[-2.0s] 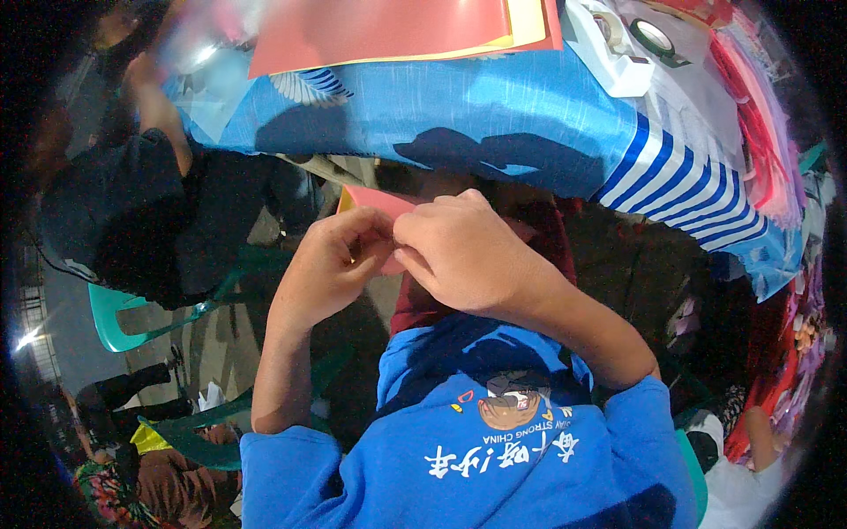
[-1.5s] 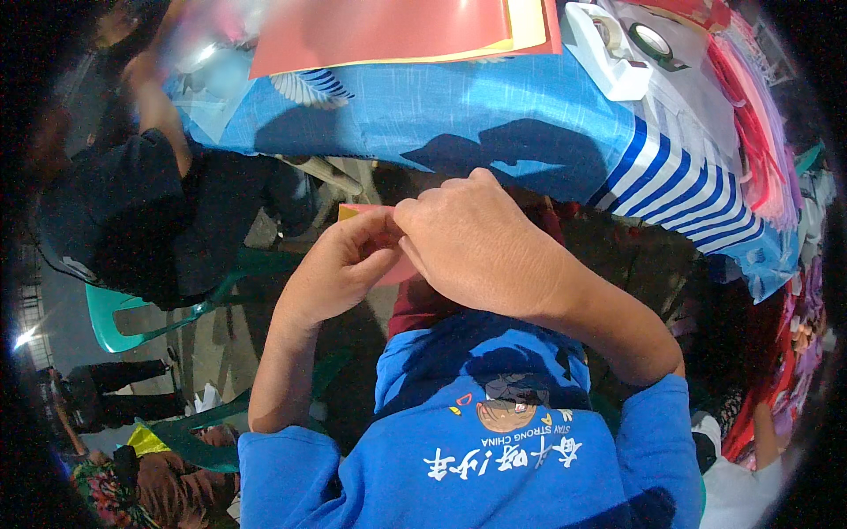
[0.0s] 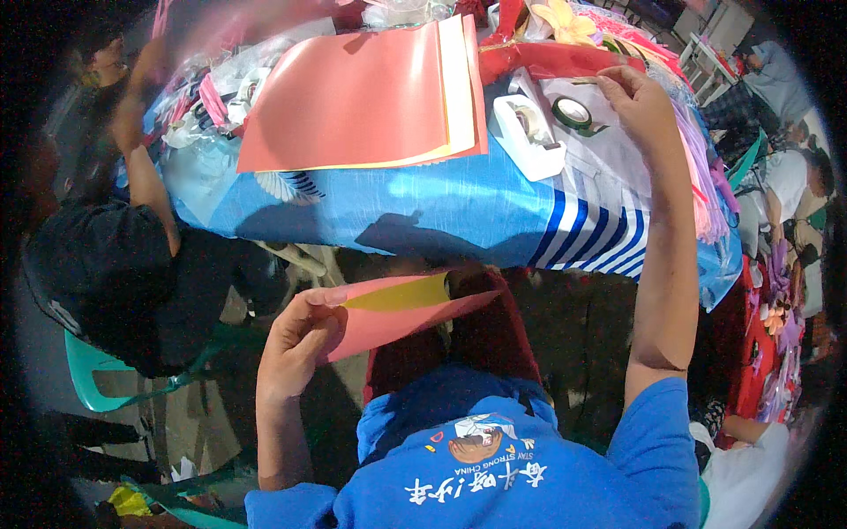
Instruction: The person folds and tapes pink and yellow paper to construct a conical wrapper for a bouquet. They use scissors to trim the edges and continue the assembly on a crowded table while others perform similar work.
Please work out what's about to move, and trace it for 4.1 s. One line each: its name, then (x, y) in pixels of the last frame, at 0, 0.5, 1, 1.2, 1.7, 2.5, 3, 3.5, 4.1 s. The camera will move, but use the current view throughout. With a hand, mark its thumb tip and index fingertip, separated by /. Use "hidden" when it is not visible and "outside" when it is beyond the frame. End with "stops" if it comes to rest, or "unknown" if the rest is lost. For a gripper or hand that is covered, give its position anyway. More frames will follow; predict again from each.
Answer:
folded pink and yellow paper sheet: (394, 312) (409, 309) (450, 309) (463, 307) (480, 292) (474, 284) (478, 288) (517, 290) (551, 298)
bundle of red, pink and purple pipe cleaners: (699, 172) (699, 172) (699, 172) (699, 172) (699, 172) (673, 155) (694, 151) (694, 158) (673, 159)
left hand: (331, 331)/(340, 299) (324, 333)/(330, 305) (354, 325)/(371, 287) (367, 321)/(384, 282) (392, 300)/(408, 265) (389, 290)/(408, 256) (396, 272)/(408, 248) (454, 268)/(464, 246) (495, 280)/(499, 255)
right hand: (599, 79)/(599, 77) (723, 163)/(723, 166) (721, 192)/(722, 191) (699, 186)/(700, 184) (696, 190)/(693, 188) (685, 173)/(689, 167) (649, 186)/(665, 165) (646, 179)/(659, 165) (641, 143)/(665, 132)

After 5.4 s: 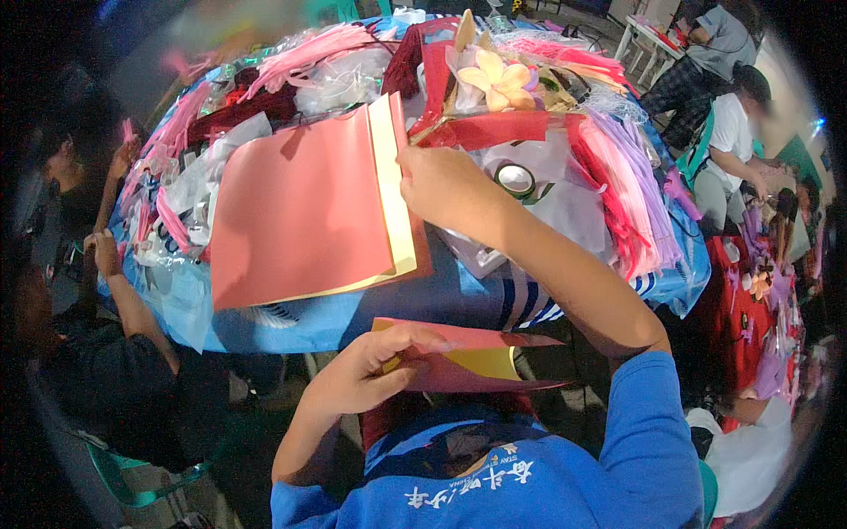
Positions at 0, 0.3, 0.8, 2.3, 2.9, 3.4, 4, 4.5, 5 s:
folded pink and yellow paper sheet: (463, 360) (444, 367) (420, 374) (364, 410) (319, 409) (352, 432) (354, 433) (291, 411) (313, 380)
blue-handled scissors: hidden hidden (271, 265) (271, 292) hidden hidden hidden (481, 382) (509, 405)
stack of pink and yellow paper sheets: (311, 209) (296, 213) (247, 183) (307, 208) stops
left hand: (410, 375)/(446, 349) (408, 380)/(435, 355) (386, 387)/(402, 364) (309, 429)/(317, 400) (253, 423)/(241, 385) (277, 453)/(274, 424) (272, 467)/(262, 440) (198, 480)/(168, 444) (221, 402)/(185, 348)
right hand: (406, 181)/(409, 174) (357, 214)/(368, 170) (277, 97)/(278, 81) (298, 301)/(297, 292) (330, 288)/(324, 279) (400, 339)/(394, 319) (410, 355)/(406, 342) (501, 407)/(494, 384) (534, 416)/(508, 391)

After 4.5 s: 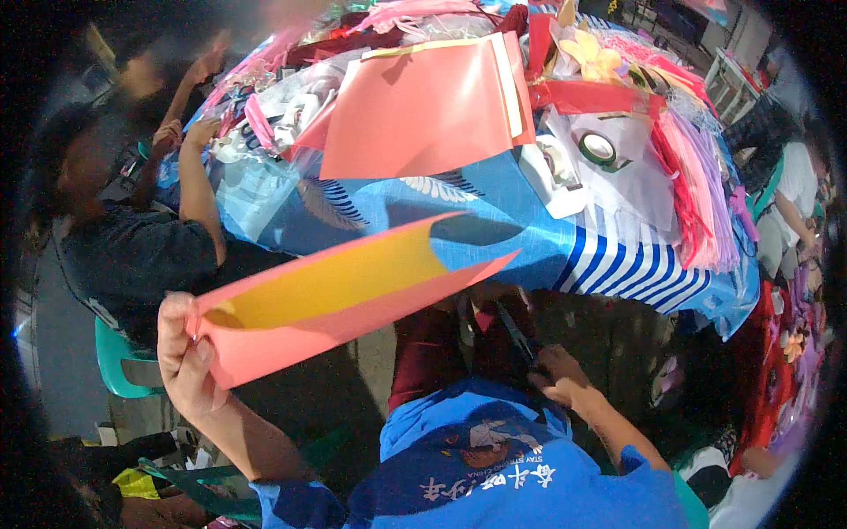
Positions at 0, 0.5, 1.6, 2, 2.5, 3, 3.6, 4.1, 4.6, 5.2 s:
folded pink and yellow paper sheet: (337, 298) (386, 240) (262, 235) (276, 252) (314, 91) (391, 124) (374, 128) (350, 130) (389, 114) (363, 116)
blue-handled scissors: (524, 346) (550, 367) (323, 272) (385, 206) (664, 91) (657, 204) (631, 177) stops
left hand: (204, 344)/(188, 298) (276, 242)/(262, 179) (218, 276)/(180, 232) (214, 287)/(178, 245) (232, 181)/(198, 152) (333, 174)/(304, 148) (337, 176)/(300, 142) (346, 185)/(311, 145) (350, 190)/(320, 153) (340, 210)/(299, 200)
right hand: (534, 382)/(533, 357) (567, 394)/(548, 363) (379, 323)/(343, 238) (419, 269)/(390, 176) (638, 119)/(664, 72) (653, 225)/(672, 208) (654, 166)/(671, 147) (332, 138)/(319, 102) (323, 152)/(326, 144) (344, 161)/(346, 156)

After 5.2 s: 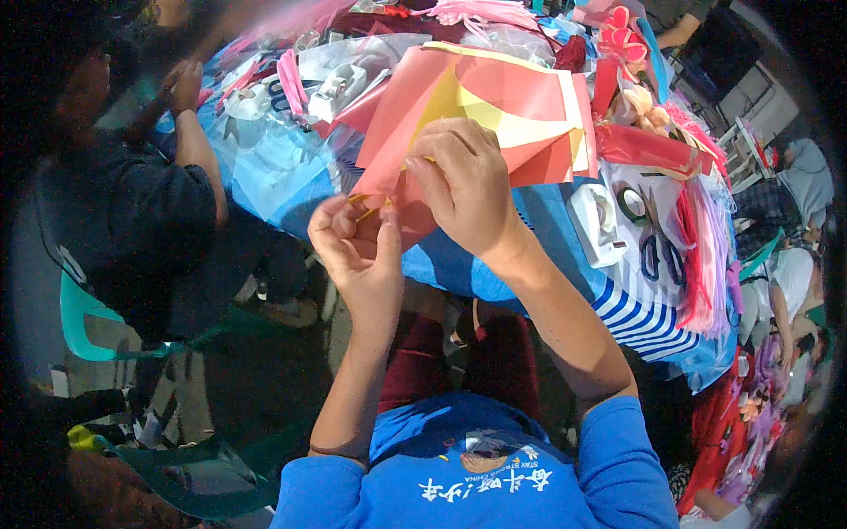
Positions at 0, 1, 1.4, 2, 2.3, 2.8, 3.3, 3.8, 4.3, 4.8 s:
folded pink and yellow paper sheet: (450, 116) (417, 135) (413, 146) (384, 139) (394, 129) (435, 187) (442, 194) (427, 230) stops
left hand: (392, 212)/(345, 189) (333, 211)/(360, 182) (339, 222)/(351, 205) (286, 235)/(310, 208) (377, 244)/(420, 224) (408, 201)/(436, 159) (403, 188)/(411, 184) (409, 195)/(423, 190) (409, 185)/(420, 181) (415, 191)/(417, 183)
right hand: (416, 160)/(420, 155) (374, 193)/(372, 186) (368, 208)/(371, 203) (333, 235)/(339, 224) (416, 252)/(423, 240) (464, 267)/(471, 261) (471, 278)/(479, 272) (473, 289)/(485, 282) (484, 241)/(486, 240) (481, 251)/(489, 236)

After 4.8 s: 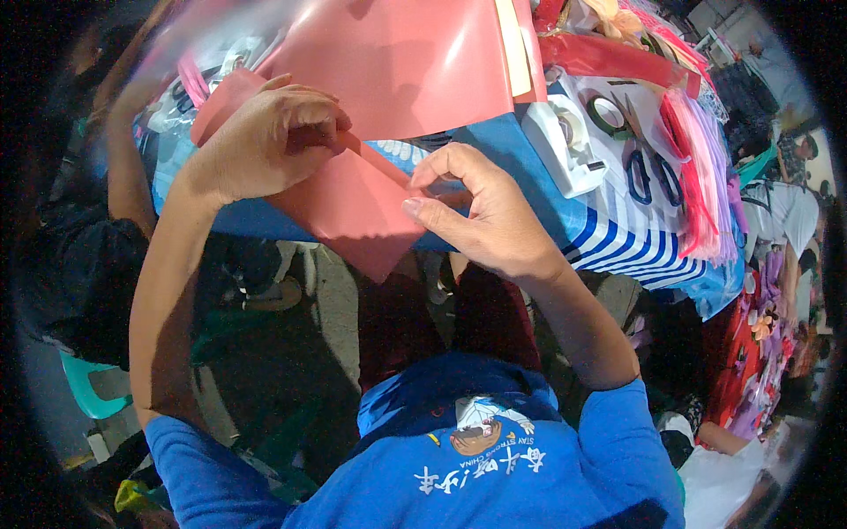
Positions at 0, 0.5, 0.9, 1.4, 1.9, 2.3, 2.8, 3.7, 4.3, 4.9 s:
folded pink and yellow paper sheet: (337, 196) (351, 208) (382, 302) (382, 346) (389, 350) (402, 349) (428, 356) (451, 346) (431, 332) (431, 325)
blue-handled scissors: (644, 155) (644, 155) (644, 155) (644, 155) (644, 155) (644, 155) (644, 155) (644, 155) (639, 149) (700, 246)
left hand: (323, 154)/(324, 144) (326, 170)/(320, 163) (312, 300)/(321, 291) (378, 332)/(370, 306) (398, 335)/(393, 296) (401, 317)/(407, 298) (422, 322)/(425, 308) (433, 302)/(446, 301) (402, 308)/(419, 280) (391, 314)/(411, 273)
right hand: (412, 208)/(420, 186) (430, 206)/(433, 169) (438, 288)/(420, 263) (419, 325)/(402, 309) (416, 315)/(405, 301) (408, 303)/(409, 297) (424, 317)/(421, 307) (657, 167)/(670, 147) (643, 165)/(648, 140) (727, 301)/(671, 227)

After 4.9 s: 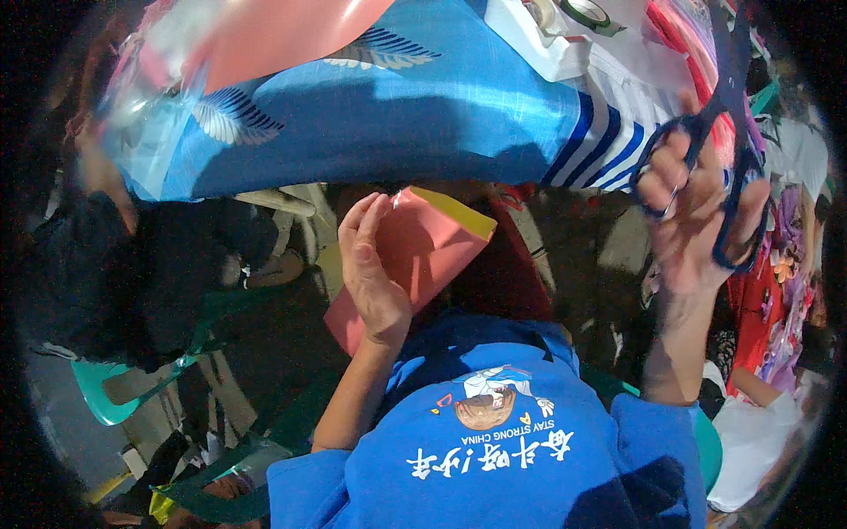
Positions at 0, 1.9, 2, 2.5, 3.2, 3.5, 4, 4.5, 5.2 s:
folded pink and yellow paper sheet: (413, 258) (424, 252) (424, 252) (422, 256) (422, 256) (421, 251) (415, 252) (298, 276) (233, 61)
blue-handled scissors: (721, 126) (457, 283) (457, 283) (518, 243) (662, 80) (632, 88) stops
left hand: (359, 245)/(384, 201) (413, 260)/(398, 208) (414, 259)/(398, 208) (417, 248)/(387, 205) (402, 251)/(373, 212) (364, 274)/(337, 245) (346, 297)/(299, 278) (199, 330)/(158, 318) (127, 111)/(52, 151)
right hand: (769, 187)/(682, 103) (448, 306)/(434, 279) (449, 304)/(435, 278) (495, 308)/(501, 236) (647, 68)/(645, 46) (654, 94)/(655, 76) (496, 222)/(502, 210) (427, 227)/(464, 203) (365, 58)/(371, 37)

